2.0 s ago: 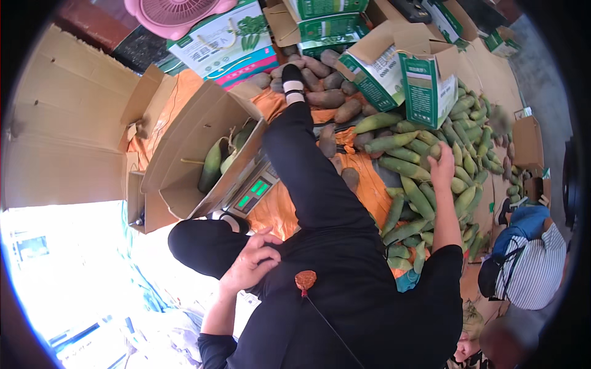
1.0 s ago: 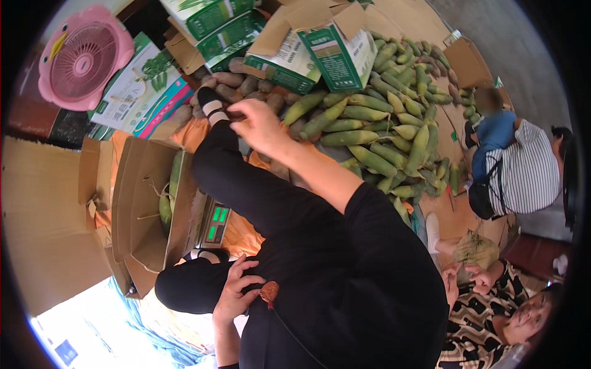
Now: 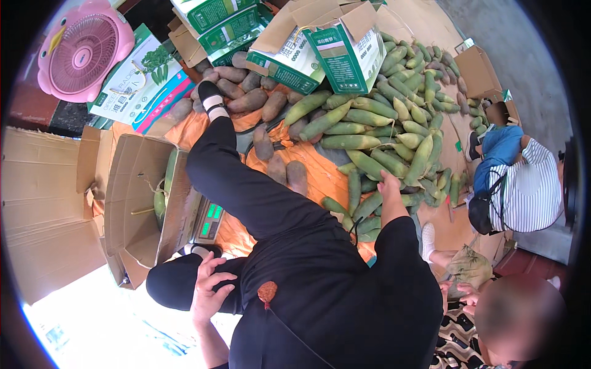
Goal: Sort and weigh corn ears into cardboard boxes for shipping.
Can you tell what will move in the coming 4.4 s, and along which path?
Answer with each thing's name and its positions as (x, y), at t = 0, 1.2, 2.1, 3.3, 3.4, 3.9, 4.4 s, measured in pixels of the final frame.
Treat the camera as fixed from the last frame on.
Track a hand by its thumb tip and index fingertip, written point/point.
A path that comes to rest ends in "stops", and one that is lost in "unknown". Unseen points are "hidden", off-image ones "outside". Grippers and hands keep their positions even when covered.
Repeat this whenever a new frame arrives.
long green radish: (369, 166) (279, 96) (159, 207) stops
long green radish: (325, 121) (325, 121) (325, 121) (323, 123) (321, 127) (323, 139) (313, 152)
left hand: (232, 290)/(233, 279) (180, 246)/(163, 232) unknown
right hand: (380, 170)/(384, 173) (310, 98)/(318, 76) (309, 147)/(312, 142) (340, 110)/(353, 105) (340, 108)/(355, 104) (329, 115)/(334, 107) (317, 141)/(316, 138)

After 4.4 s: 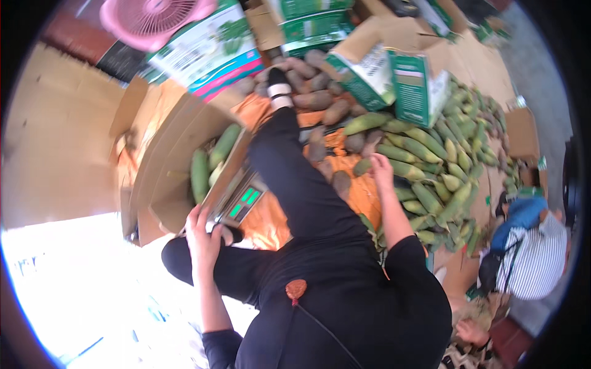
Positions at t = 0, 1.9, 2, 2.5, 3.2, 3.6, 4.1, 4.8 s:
green and white cardboard box: (189, 166) (193, 168) (193, 168) (192, 169) (155, 188) (142, 258) (240, 324) (238, 312)
left hand: (216, 228)/(205, 209) (156, 216)/(147, 212) (169, 216)/(165, 219) (177, 215)/(179, 223) (158, 235)/(157, 241) (161, 303)/(158, 301) (245, 349)/(246, 354) (186, 322)/(183, 321)
right hand: (370, 158)/(370, 155) (393, 138)/(391, 143) (371, 119)/(374, 118) (235, 116)/(249, 106) (184, 123)/(196, 114) (152, 215)/(157, 205) (242, 291)/(240, 287) (158, 198)/(162, 193)

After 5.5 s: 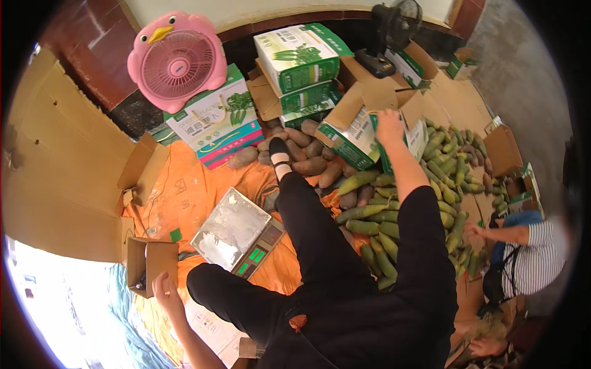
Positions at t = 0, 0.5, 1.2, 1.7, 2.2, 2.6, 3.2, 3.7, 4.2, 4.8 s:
green and white cardboard box: (403, 134) (399, 132) (385, 123) (205, 172) (201, 217) (199, 222) (206, 220) (207, 222) (207, 225) (209, 228)
long green radish: (360, 213) (360, 213) (360, 213) (360, 213) (360, 213) (360, 213) (360, 213) (360, 214) (358, 210) (325, 168)
left hand: (169, 283)/(165, 276) (201, 262)/(199, 253) (217, 254)/(216, 245) (217, 246)/(204, 223) (183, 271)/(179, 265) (218, 261)/(194, 246) (218, 255)/(213, 248) (217, 265)/(215, 258) (221, 262)/(220, 257) (223, 265)/(222, 259)
right hand: (380, 124)/(379, 117) (395, 132)/(394, 127) (413, 87)/(415, 82) (221, 145)/(228, 140) (213, 281)/(207, 276) (243, 239)/(237, 229) (366, 223)/(367, 220) (383, 208)/(386, 209) (366, 207)/(376, 203) (335, 162)/(339, 148)

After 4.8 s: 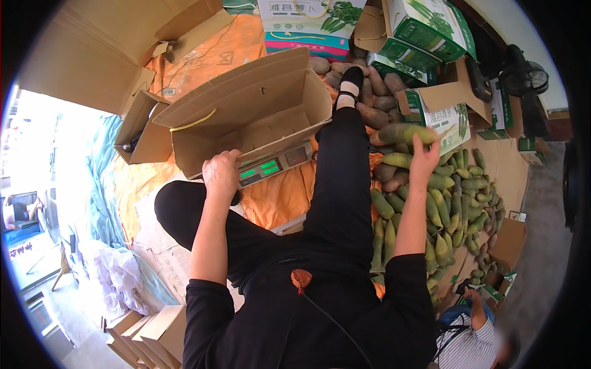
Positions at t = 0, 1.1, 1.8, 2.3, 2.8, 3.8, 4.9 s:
long green radish: (406, 135) (265, 138) stops
long green radish: hidden (408, 231) (399, 226) (399, 227) (402, 201) (228, 143) hidden
long green radish: (381, 204) (381, 204) (381, 204) (381, 204) (381, 204) hidden (365, 174)
right hand: (415, 136)/(426, 127) (295, 110)/(296, 92) (404, 243)/(412, 233) (397, 242)/(411, 233) (396, 216)/(409, 208) (242, 130)/(235, 124) (353, 184)/(367, 183)

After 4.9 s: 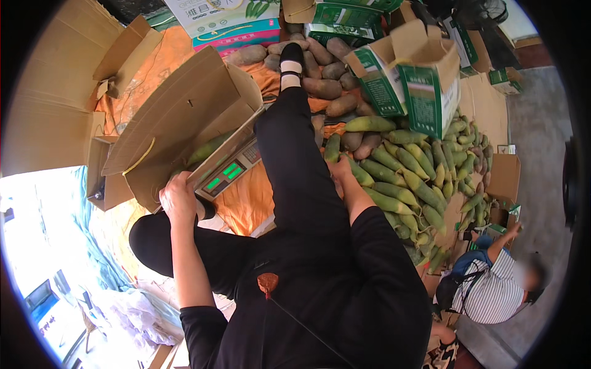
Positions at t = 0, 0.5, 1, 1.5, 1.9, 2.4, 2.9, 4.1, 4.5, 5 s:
long green radish: (332, 149) (338, 142) (283, 69) (224, 128) (224, 128) (224, 128) (224, 128) hidden hidden hidden
long green radish: hidden hidden hidden (388, 209) (388, 209) (386, 204) (375, 166) (203, 142) stops
long green radish: hidden hidden hidden (403, 196) (403, 196) (403, 196) (403, 196) (403, 196) (403, 196) (390, 191)
right hand: (323, 162)/(339, 157) (340, 152)/(339, 152) (310, 96)/(289, 93) (191, 138)/(191, 127) (341, 113)/(339, 107) (373, 198)/(374, 193) (368, 179)/(379, 162) (265, 119)/(269, 101) (373, 163)/(375, 162) (407, 193)/(410, 201)

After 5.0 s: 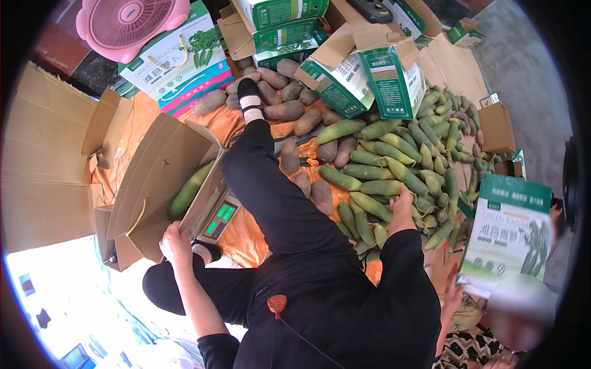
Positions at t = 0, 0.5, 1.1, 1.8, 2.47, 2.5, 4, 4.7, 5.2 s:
long green radish: (381, 187) (380, 182) (327, 117) (192, 166) stops
long green radish: (371, 206) (371, 206) (371, 206) (371, 206) (367, 202) (368, 201) (247, 98) (194, 199) (194, 199)
left hand: (184, 232)/(180, 226) (188, 232)/(188, 226) (188, 229)/(189, 223) (186, 228)/(181, 220) (181, 232)/(179, 225) (181, 232)/(179, 224) (189, 226)/(183, 218) (189, 228)/(182, 221) (178, 218)/(172, 216)
right hand: (400, 183)/(406, 190) (404, 170)/(405, 172) (364, 100)/(351, 93) (196, 168)/(188, 153) (369, 200)/(367, 202) (369, 202)/(368, 202) (246, 116)/(263, 64) (261, 120)/(261, 108) (339, 194)/(339, 191)

